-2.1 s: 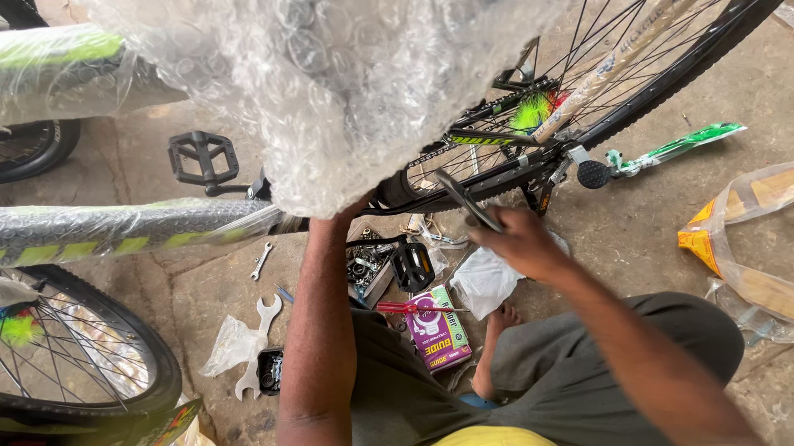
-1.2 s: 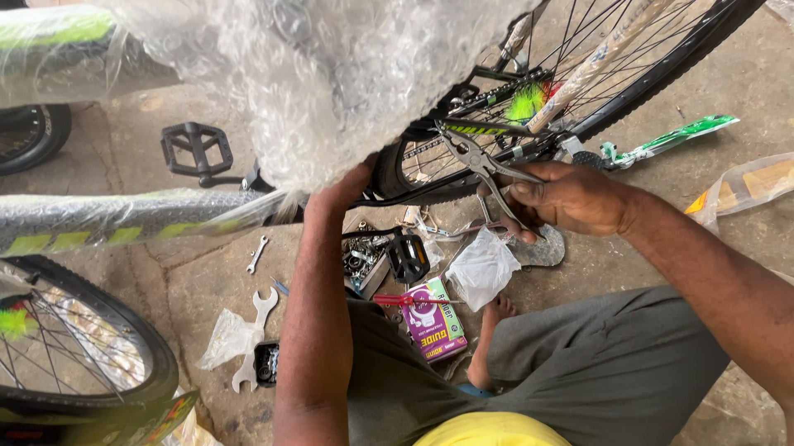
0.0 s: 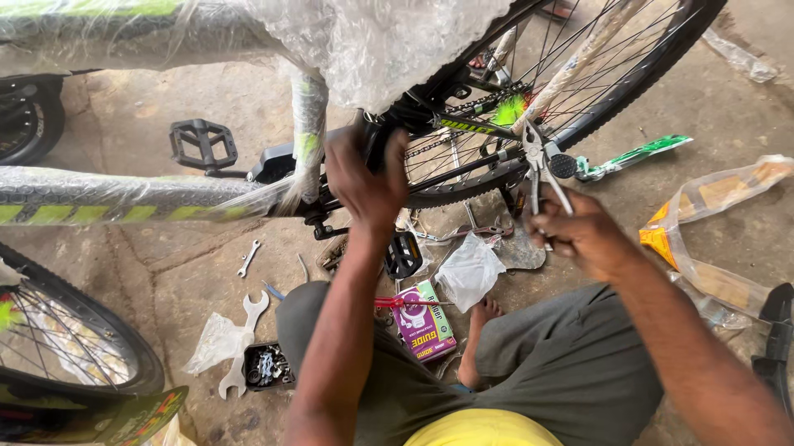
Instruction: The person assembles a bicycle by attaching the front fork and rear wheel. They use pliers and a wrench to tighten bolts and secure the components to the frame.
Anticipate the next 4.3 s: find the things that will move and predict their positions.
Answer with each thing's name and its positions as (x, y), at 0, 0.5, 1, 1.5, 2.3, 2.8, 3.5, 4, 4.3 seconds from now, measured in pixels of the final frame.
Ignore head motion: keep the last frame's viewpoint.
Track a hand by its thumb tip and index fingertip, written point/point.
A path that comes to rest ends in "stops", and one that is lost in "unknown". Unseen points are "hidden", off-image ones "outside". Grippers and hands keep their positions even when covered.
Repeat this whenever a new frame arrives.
steel pliers: (541, 170) (534, 112) (483, 120) (498, 136) (526, 126) (555, 245) (528, 246) (742, 233) outside
SBR printed mud flap: (521, 250) (521, 250) (521, 250) (521, 250) (521, 250) (510, 257) (498, 265) (633, 219) outside
left hand: (404, 134)/(366, 127) (434, 123)/(425, 108) (451, 136)/(423, 103) (485, 147)/(467, 113) (519, 137)/(506, 96) (541, 229)/(559, 215) (484, 330)/(490, 312) (616, 207)/(598, 220) outside
right hand: (540, 216)/(529, 207) (558, 167)/(543, 112) (546, 125)/(509, 84) (540, 154)/(536, 122) (525, 162)/(555, 159) (550, 256)/(548, 253) (526, 257)/(536, 254) (693, 219)/(705, 221) outside

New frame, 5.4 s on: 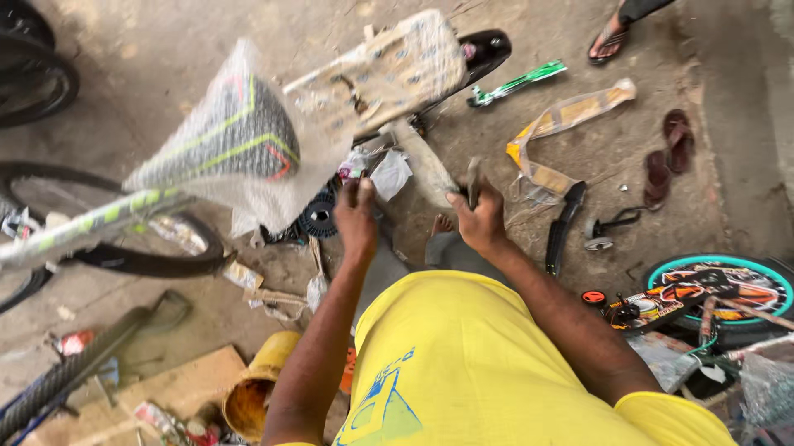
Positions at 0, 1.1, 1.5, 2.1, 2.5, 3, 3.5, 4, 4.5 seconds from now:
steel pliers: (474, 182) outside outside (530, 12) outside outside (488, 6) outside outside
SBR printed mud flap: (424, 167) (552, 53) (546, 29) (514, 46) (523, 41) (511, 37) (517, 39) (520, 37) (523, 35)
left hand: (366, 183)/(362, 178) (539, 61)/(534, 48) (522, 48)/(522, 50) (505, 67)/(505, 64) (508, 63)/(503, 61) (513, 57)/(501, 57) (516, 53)/(506, 56) (516, 50)/(514, 56) (513, 58)/(510, 59)
right hand: (450, 197)/(456, 186) outside outside (528, 23)/(529, 14) (532, 16)/(532, 16) (503, 3)/(496, 13) (489, 15)/(492, 23) outside/(516, 5) outside/(516, 5)

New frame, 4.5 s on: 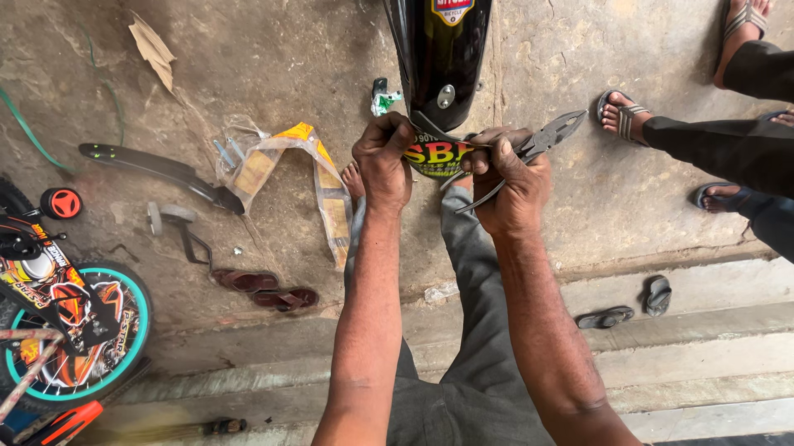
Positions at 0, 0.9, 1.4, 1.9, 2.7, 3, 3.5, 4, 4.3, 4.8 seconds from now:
steel pliers: (531, 149) (516, 107) (499, 76) (508, 80) (487, 135) (483, 135) (461, 132) (491, 102) (528, 103) (530, 102)
SBR printed mud flap: (437, 151) (429, 129) (440, 127) (461, 138) (468, 121) (469, 124) (467, 128) (474, 124) (481, 126) (478, 130)
left hand: (405, 130)/(407, 125) (444, 131)/(414, 110) (470, 148)/(398, 41) (476, 121)/(403, 44) (480, 122)/(428, 52) (482, 122)/(442, 62) (479, 128)/(435, 68) (479, 124)/(440, 63) (481, 122)/(440, 59) (481, 119)/(429, 47)
right hand: (507, 143)/(494, 145) (501, 99)/(481, 101) (480, 82)/(474, 95) (489, 83)/(479, 91) (489, 157)/(475, 139) (487, 158)/(469, 133) (472, 162)/(469, 154) (508, 126)/(490, 117) (574, 128)/(543, 83) (570, 125)/(533, 86)

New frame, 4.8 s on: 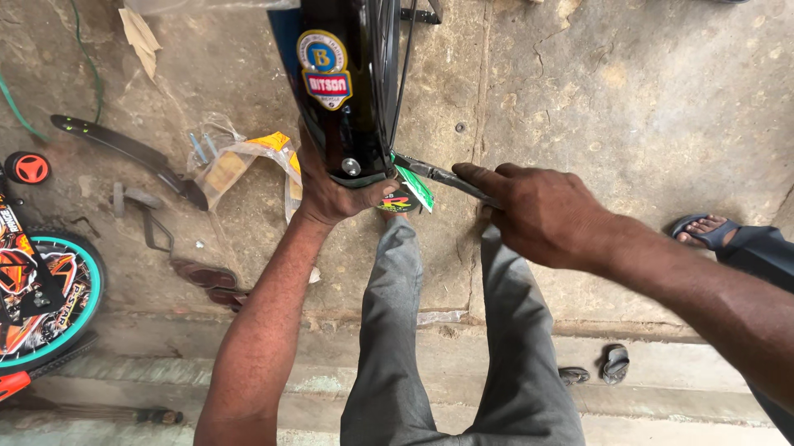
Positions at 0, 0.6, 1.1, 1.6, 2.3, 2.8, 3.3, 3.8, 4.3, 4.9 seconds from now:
steel pliers: (447, 180) (445, 173) (442, 135) (491, 178) (451, 179) (424, 175) (404, 177) (404, 168) (407, 188) (401, 171)
left hand: (396, 187)/(348, 107) (393, 187)/(322, 95) (397, 192)/(330, 98) (395, 188)/(333, 99) (392, 189)/(342, 108) (390, 200)/(337, 106) (392, 203)/(350, 116) (391, 205)/(352, 120) (388, 205)/(358, 127) (391, 209)/(369, 141)
right hand: (480, 213)/(455, 163) (479, 197)/(441, 161) (474, 145)/(472, 116) (475, 210)/(481, 207) (452, 214)/(470, 192) (434, 208)/(429, 129) (409, 193)/(404, 136) (427, 177)/(398, 128) (427, 201)/(401, 150) (420, 161)/(394, 131)

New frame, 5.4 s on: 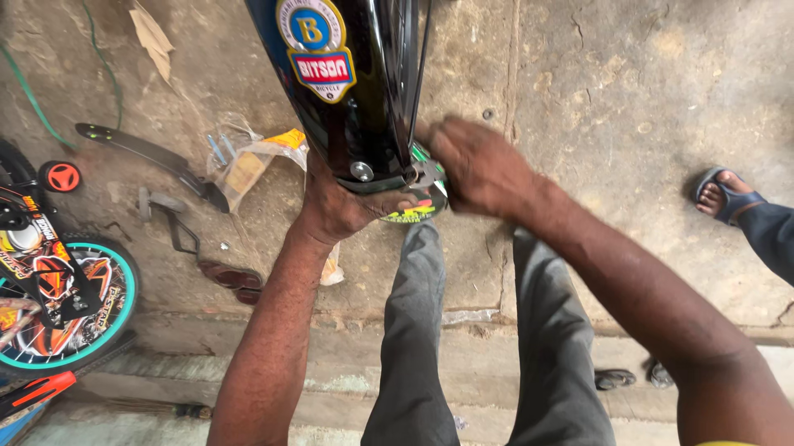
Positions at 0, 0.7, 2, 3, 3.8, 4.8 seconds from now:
steel pliers: (426, 173) (427, 169) (421, 168) (478, 168) (460, 177) (477, 169)
left hand: (413, 209)/(393, 138) (409, 219)/(385, 136) (414, 214)/(392, 152) (410, 193)/(409, 182) (422, 187)/(414, 172) (401, 198)/(390, 160)
right hand: (444, 167)/(412, 126) (440, 176)/(419, 116) (430, 153)/(415, 127) (510, 203)/(469, 150) (482, 204)/(453, 183) (475, 221)/(470, 207)

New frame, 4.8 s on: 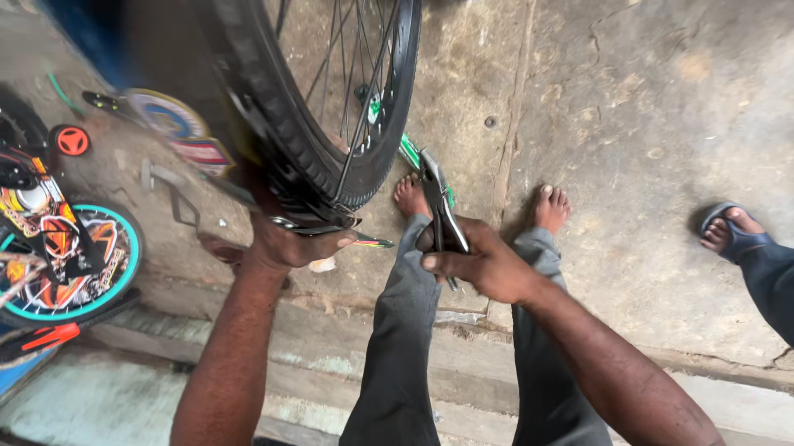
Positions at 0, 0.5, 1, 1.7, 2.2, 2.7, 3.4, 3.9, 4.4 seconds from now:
steel pliers: (440, 211) (421, 199) (374, 215) (375, 214) (377, 215) (574, 250) (391, 219) stops
left hand: (354, 235)/(340, 202) (348, 250)/(315, 151) (345, 259)/(324, 168) (350, 255)/(314, 161) (357, 260)/(320, 169) (357, 253)/(303, 169) (349, 257)/(301, 157) (350, 260)/(299, 158) (350, 257)/(312, 162)
right hand: (429, 266)/(430, 247) (420, 255)/(405, 207) (405, 220)/(373, 165) (392, 229)/(372, 171) (414, 252)/(368, 185) (492, 272)/(487, 221) (449, 243)/(388, 171) (458, 262)/(401, 174) (447, 247)/(397, 175)

